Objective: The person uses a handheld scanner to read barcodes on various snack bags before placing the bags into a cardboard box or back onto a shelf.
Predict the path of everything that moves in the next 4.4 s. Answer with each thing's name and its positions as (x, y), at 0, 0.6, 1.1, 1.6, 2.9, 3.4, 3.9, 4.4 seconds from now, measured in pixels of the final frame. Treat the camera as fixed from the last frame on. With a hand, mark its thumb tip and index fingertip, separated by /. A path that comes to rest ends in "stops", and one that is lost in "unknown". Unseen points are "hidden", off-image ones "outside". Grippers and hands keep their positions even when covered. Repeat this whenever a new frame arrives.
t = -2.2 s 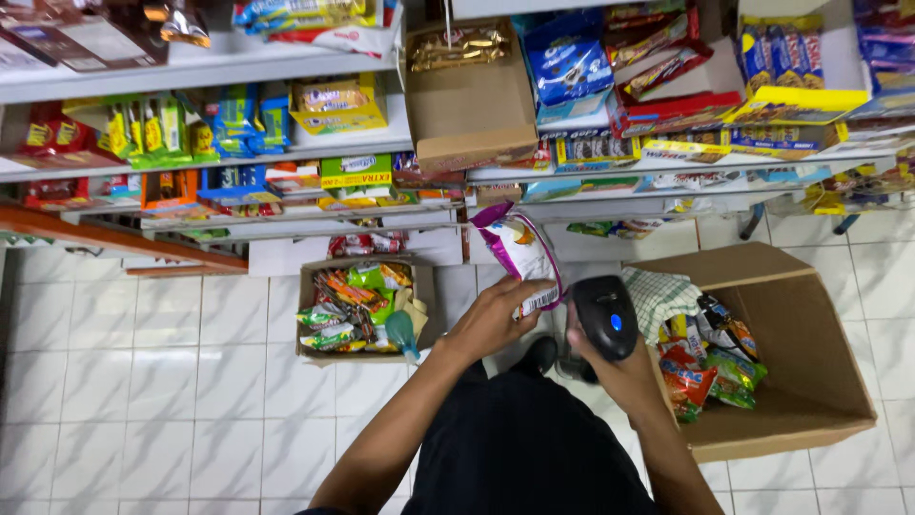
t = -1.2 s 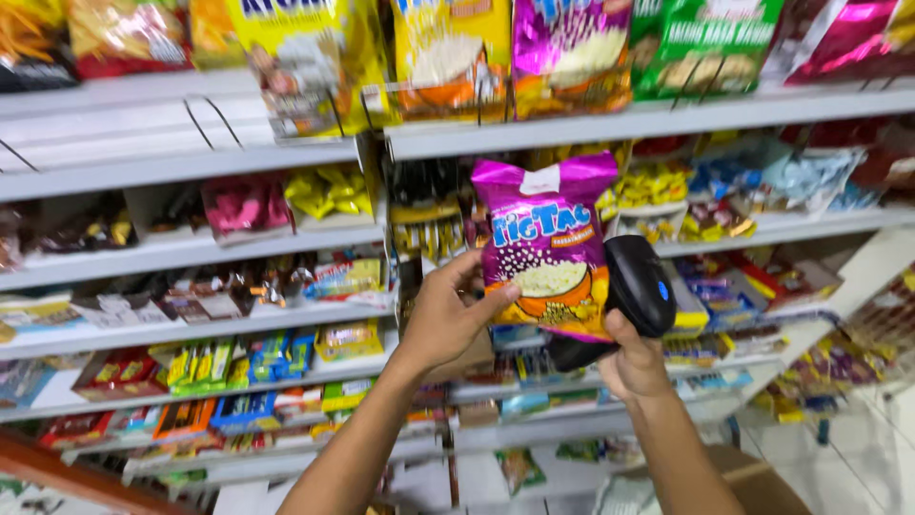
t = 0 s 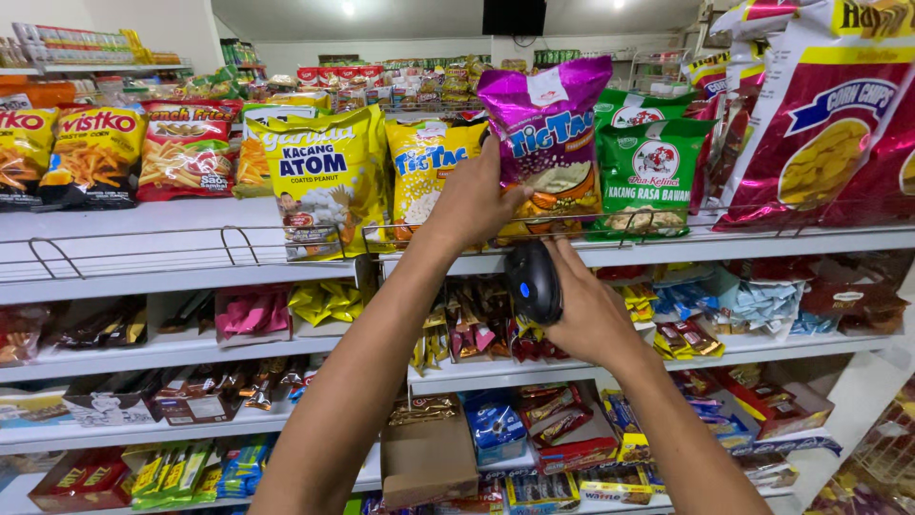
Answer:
black handheld barcode scanner: (533, 282) (572, 240) (584, 246) (589, 241) (691, 329) outside outside outside
purple TicTac snack bag: (546, 140) (542, 138) (559, 157) (549, 158) (548, 186) hidden hidden hidden
left hand: (530, 191)/(499, 142) (520, 208)/(502, 169) (532, 192)/(515, 182) (528, 185)/(503, 189) (620, 347)/(619, 338) outside outside outside
right hand: (540, 313)/(547, 234) (556, 266)/(571, 200) (571, 276)/(573, 222) (579, 271)/(586, 208) (642, 338)/(653, 308) outside outside outside

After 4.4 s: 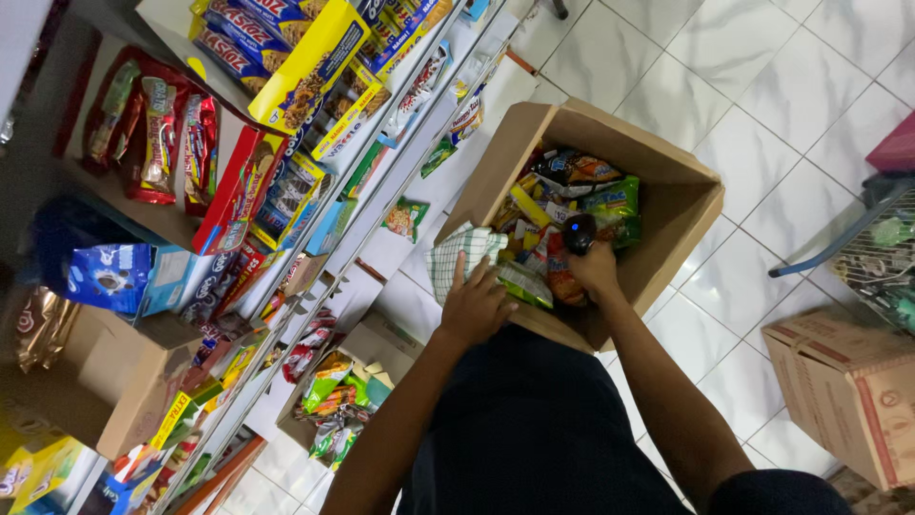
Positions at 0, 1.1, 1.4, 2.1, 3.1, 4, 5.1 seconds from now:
black handheld barcode scanner: (579, 235) (542, 321) (463, 303) (366, 366) (327, 411) (327, 480) (172, 441)
red-orange TicTac snack bag: (563, 272) (455, 315) (381, 347) (322, 431) (310, 499) (277, 467) outside
left hand: (516, 308)/(501, 294) (446, 310)/(445, 280) (402, 380)/(363, 341) (304, 431)/(305, 403) (279, 487)/(285, 480) (252, 445)/(264, 446) outside
right hand: (562, 255)/(571, 249) (507, 355)/(502, 334) (437, 347)/(442, 312) (364, 411)/(356, 380) (327, 454)/(340, 426) (339, 514)/(337, 478) (192, 487)/(131, 421)

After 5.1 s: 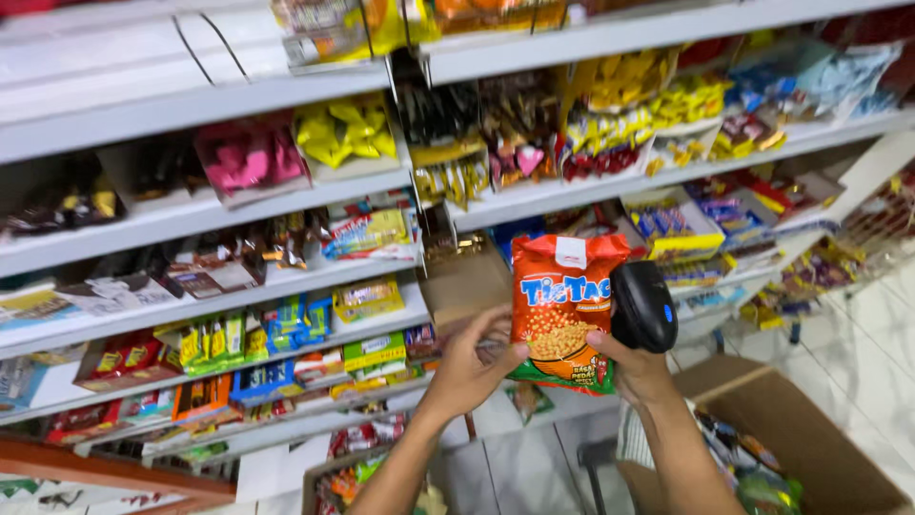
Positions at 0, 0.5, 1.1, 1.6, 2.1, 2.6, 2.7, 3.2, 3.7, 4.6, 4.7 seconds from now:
black handheld barcode scanner: (643, 306) (662, 149) (610, 64) (565, 47) (576, 39) (638, 38) (696, 79) (813, 353) (751, 503) (640, 495) (662, 495)
red-orange TicTac snack bag: (566, 312) (518, 66) outside outside outside outside outside hidden hidden hidden hidden
green TicTac snack bag: hidden hidden hidden hidden hidden hidden hidden hidden (666, 499) (618, 507) (633, 499)
left hand: (528, 350)/(516, 316) (495, 157)/(476, 112) outside outside outside (514, 8)/outside (562, 69)/(561, 34) (738, 355)/(739, 349) (657, 476)/(656, 463) (646, 492)/(621, 482) (646, 487)/(627, 480)
right hand: (588, 341)/(605, 289) (590, 180)/(609, 130) (573, 98)/(606, 28) (553, 90)/outside (541, 87)/outside (575, 71)/(583, 39) (630, 106)/(640, 58) (770, 355)/(770, 330) (724, 494)/(718, 494) (634, 513)/(641, 509) (648, 507)/(656, 511)

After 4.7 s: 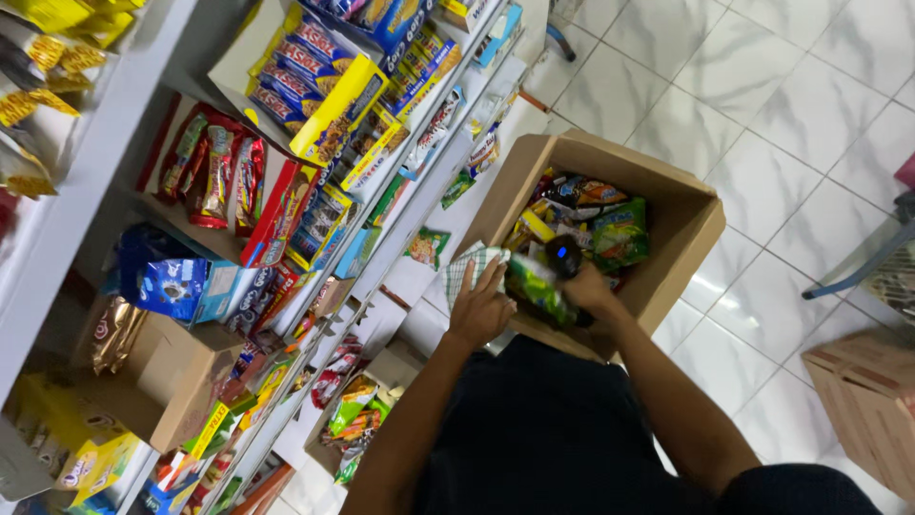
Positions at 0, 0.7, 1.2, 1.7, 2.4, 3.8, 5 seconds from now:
black handheld barcode scanner: (563, 257) (516, 238) (441, 284) (400, 333) (321, 445) (421, 364) (452, 256)
green TicTac snack bag: (536, 288) (442, 275) (389, 359) (327, 449) outside (345, 421) (388, 338)
green and white checkered cloth: (472, 270) (472, 270) (472, 270) (472, 270) (472, 270) (472, 270) (429, 287)
left hand: (515, 306)/(502, 305) (462, 281)/(460, 258) (381, 348)/(367, 327) (301, 453)/(261, 444) outside (378, 468)/(376, 462) (384, 352)/(397, 352)
right hand: (553, 282)/(566, 273) (482, 283)/(490, 257) (424, 333)/(428, 305) (387, 375)/(393, 346) (319, 478)/(326, 449) (402, 387)/(406, 367) (445, 294)/(441, 276)

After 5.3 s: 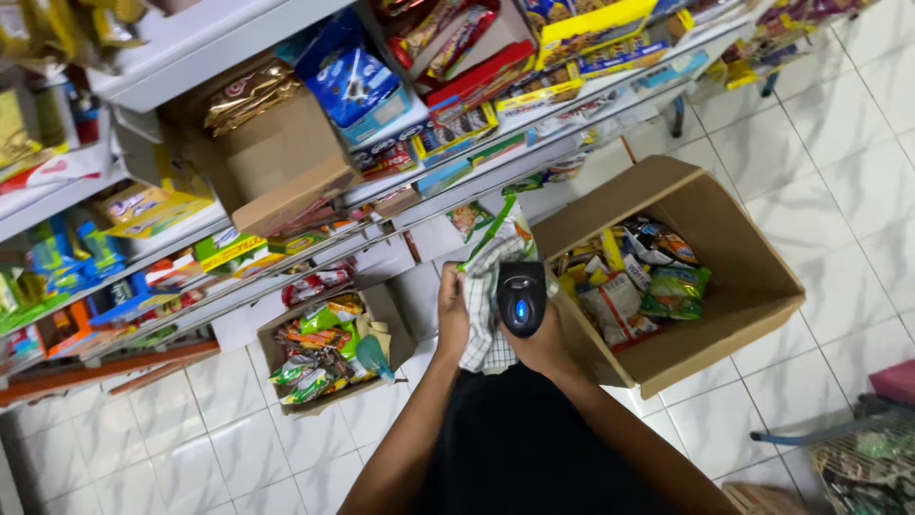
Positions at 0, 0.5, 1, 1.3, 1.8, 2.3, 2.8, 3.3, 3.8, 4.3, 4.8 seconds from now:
black handheld barcode scanner: (520, 298) (568, 260) (569, 253) (578, 216) (610, 42) hidden hidden hidden hidden outside (707, 321)
green TicTac snack bag: (499, 240) (475, 263) (504, 251) (500, 252) (391, 161) hidden hidden hidden hidden hidden hidden
green and white checkered cloth: (486, 308) (539, 280) (548, 284) (555, 286) (566, 291) stops
left hand: (468, 276)/(475, 277) (434, 280)/(444, 277) (507, 322)/(503, 319) (518, 336)/(511, 322) (365, 229)/(346, 197) unknown
right hand: (504, 320)/(513, 297) (556, 283)/(572, 266) (547, 273)/(550, 258) (539, 252)/(539, 227) (531, 133)/(545, 37) unknown

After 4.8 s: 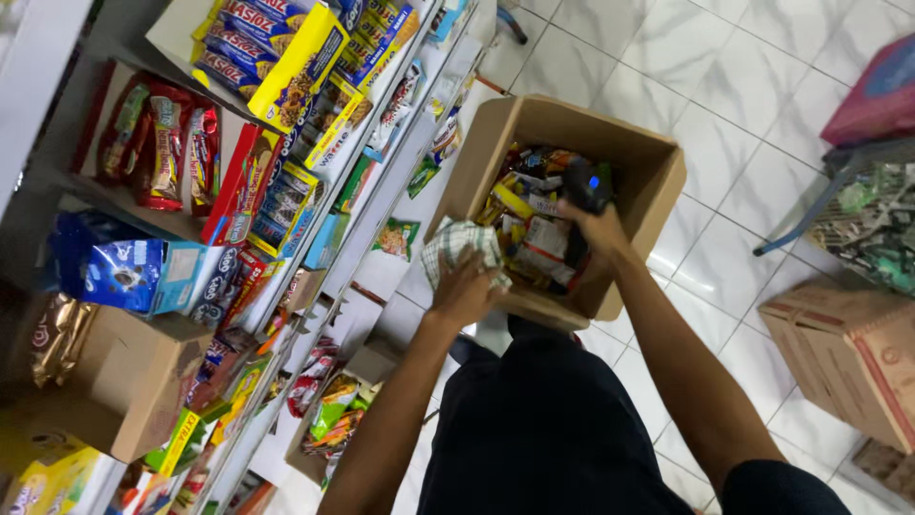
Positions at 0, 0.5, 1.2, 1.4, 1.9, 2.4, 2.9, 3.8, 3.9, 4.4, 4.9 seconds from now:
black handheld barcode scanner: (586, 186) (538, 226) (572, 204) (580, 187) (541, 193) (466, 272) (392, 318) (340, 391) (328, 406) (341, 463) (346, 459)
red-orange TicTac snack bag: (545, 248) (550, 263) (529, 223) (530, 219) (495, 254) (429, 339) (377, 411) (328, 479) (321, 488) (292, 492) (299, 479)
left hand: (509, 287)/(504, 266) (518, 276)/(506, 267) (526, 253)/(476, 214) (533, 245)/(510, 220) (478, 264)/(477, 250) (403, 338)/(416, 322) (353, 407)/(355, 380) (317, 470)/(330, 454) (312, 474)/(326, 458) (273, 492)/(283, 467) (281, 478)/(292, 455)
right hand: (558, 206)/(564, 199) (533, 245)/(536, 240) (560, 234)/(548, 221) (567, 219)/(554, 203) (525, 228)/(522, 202) (458, 315)/(458, 295) (386, 364)/(386, 334) (338, 428)/(336, 405) (326, 441)/(325, 418) (353, 500)/(365, 481) (355, 498)/(366, 471)

